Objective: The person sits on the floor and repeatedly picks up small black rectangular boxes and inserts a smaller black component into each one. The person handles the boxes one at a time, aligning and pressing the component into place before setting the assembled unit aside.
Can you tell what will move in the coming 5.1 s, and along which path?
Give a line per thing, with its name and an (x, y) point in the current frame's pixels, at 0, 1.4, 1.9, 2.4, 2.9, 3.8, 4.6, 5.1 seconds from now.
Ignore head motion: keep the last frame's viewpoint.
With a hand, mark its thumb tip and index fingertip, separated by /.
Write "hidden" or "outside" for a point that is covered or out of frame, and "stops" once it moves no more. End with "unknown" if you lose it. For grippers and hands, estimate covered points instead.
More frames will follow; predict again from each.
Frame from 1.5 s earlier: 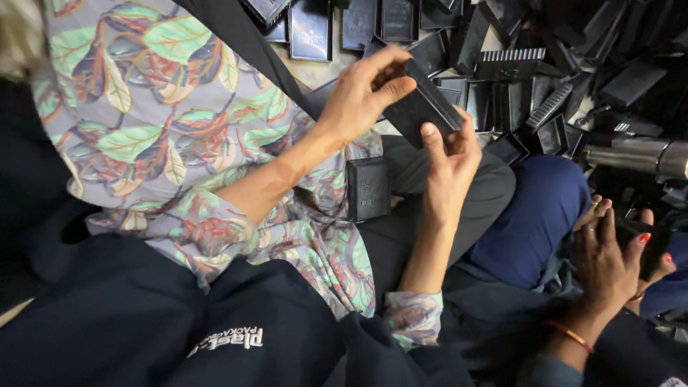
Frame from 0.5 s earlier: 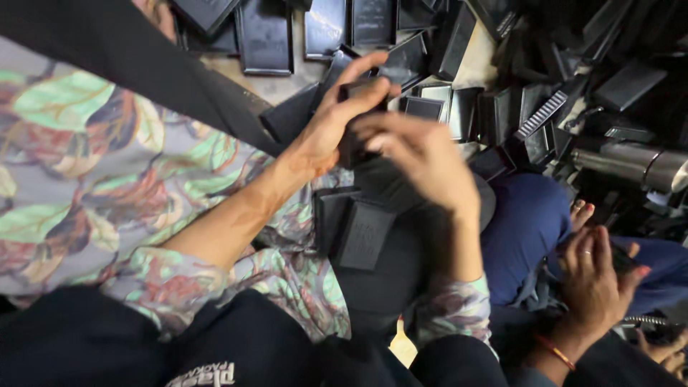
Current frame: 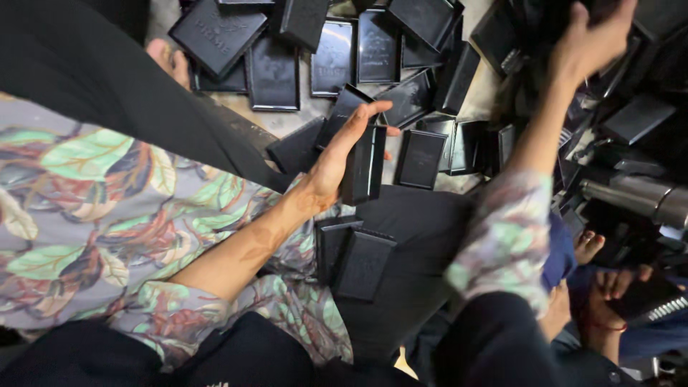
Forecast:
black rectangular box: (333, 245) (333, 245) (333, 245) (333, 245) (363, 214) hidden hidden hidden
black rectangular box: (363, 266) (363, 266) (363, 266) (363, 266) (358, 246) hidden hidden hidden
black rectangular box: (363, 163) (358, 134) (412, 167) (391, 275) (386, 248) hidden hidden hidden
black rectangular box: hidden hidden hidden hidden hidden hidden (453, 90) (359, 177)
left hand: (361, 111)/(390, 107) (346, 73)/(387, 94) (395, 135)/(403, 117) (382, 224)/(361, 182) (367, 258)/(398, 181) (387, 207)/(390, 183) (379, 115)/(381, 101) (352, 105)/(391, 101)

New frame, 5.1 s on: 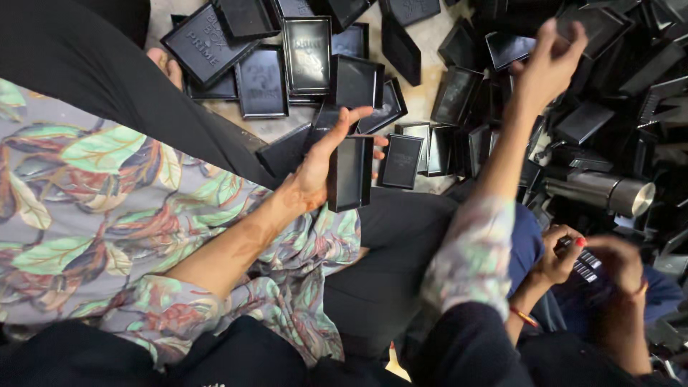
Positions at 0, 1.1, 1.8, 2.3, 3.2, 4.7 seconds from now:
black rectangular box: (350, 172) (329, 193) (381, 207) (327, 269) (338, 251) (338, 251)
black rectangular box: hidden hidden hidden hidden (347, 137) (385, 194)
left hand: (340, 111)/(374, 109) (341, 99)/(376, 115) (382, 159)/(389, 131) (370, 237)/(358, 218) (344, 105)/(367, 96) (379, 155)/(379, 132)
right hand: (547, 17)/(564, 16) (353, 179)/(369, 165) (390, 189)/(409, 175) (414, 137)/(420, 119) (478, 37)/(478, 15) (399, 181)/(423, 165)

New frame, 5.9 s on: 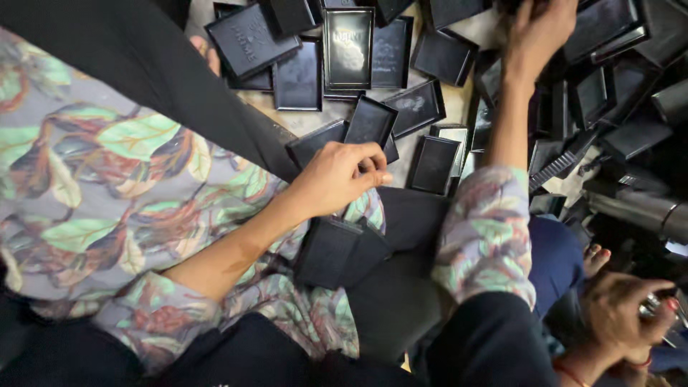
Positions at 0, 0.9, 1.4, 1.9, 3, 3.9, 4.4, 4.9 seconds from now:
black rectangular box: (368, 250) (368, 250) (368, 250) (368, 250) (368, 250) (368, 250) (345, 261) hidden
black rectangular box: (328, 253) (328, 253) (328, 253) (328, 253) (328, 253) (337, 210) (357, 258) hidden
black rectangular box: hidden (513, 59) (371, 114) (381, 147) (426, 199) (352, 284) (350, 226) hidden
black box insert tray: hidden hidden (434, 148) (397, 141) hidden hidden hidden hidden
left hand: (387, 179)/(378, 171) (381, 96)/(387, 92) (362, 84)/(385, 71) (367, 96)/(398, 101) (392, 171)/(377, 158) (347, 161)/(347, 135) (371, 224)/(387, 163) outside

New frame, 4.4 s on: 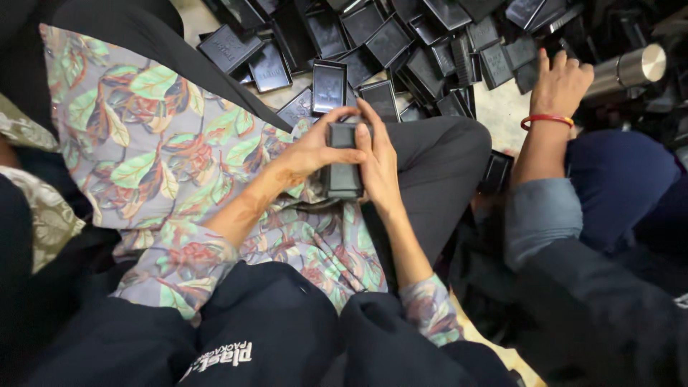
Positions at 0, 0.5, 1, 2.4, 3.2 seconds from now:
left hand: (359, 155)/(356, 111) outside unknown
right hand: (367, 126)/(365, 105) (352, 143)/(356, 132) (379, 135)/(380, 125) (345, 107)/(356, 83) (348, 91)/(362, 57)

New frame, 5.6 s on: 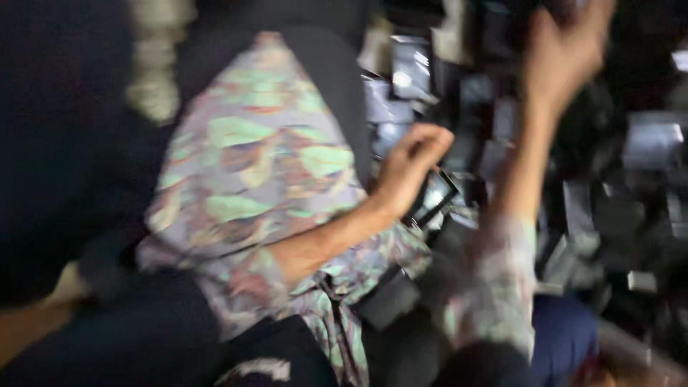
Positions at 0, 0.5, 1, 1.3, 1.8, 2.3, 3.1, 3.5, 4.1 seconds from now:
black rectangular box: hidden (455, 155) (441, 184) (442, 193) (443, 199) (446, 200) (409, 190) (440, 198) (392, 313)
left hand: (445, 134)/(448, 139) (460, 126)/(454, 134) (451, 131)/(451, 140) (456, 148)/(463, 166) (455, 154)/(464, 169) (453, 157)/(460, 170) (420, 154)/(426, 158) (416, 154)/(422, 142) (390, 240)/(387, 230)

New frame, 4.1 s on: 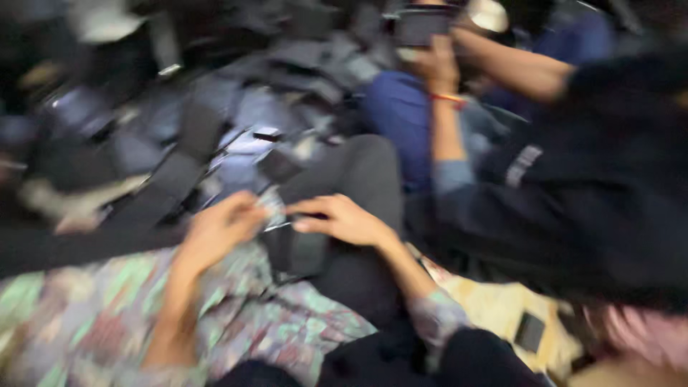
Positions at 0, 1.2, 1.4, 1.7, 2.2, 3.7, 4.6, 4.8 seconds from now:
black rectangular box: hidden (219, 189) (213, 190) (216, 194) (214, 202) (181, 188) (317, 199) (314, 209)
left hand: (260, 217)/(259, 214) (175, 154)/(196, 141) (175, 161)/(196, 150) (188, 164)/(202, 155) (174, 171)/(203, 169) (140, 165)/(169, 159) (327, 212)/(319, 195) (329, 212)/(324, 198)
right hand: (294, 222)/(284, 207) (204, 147)/(204, 151) (158, 69)/(124, 29) (188, 44)/(172, 21) (229, 70)/(238, 61) (206, 220)/(202, 183) (325, 191)/(316, 179) (359, 28)/(356, 17)

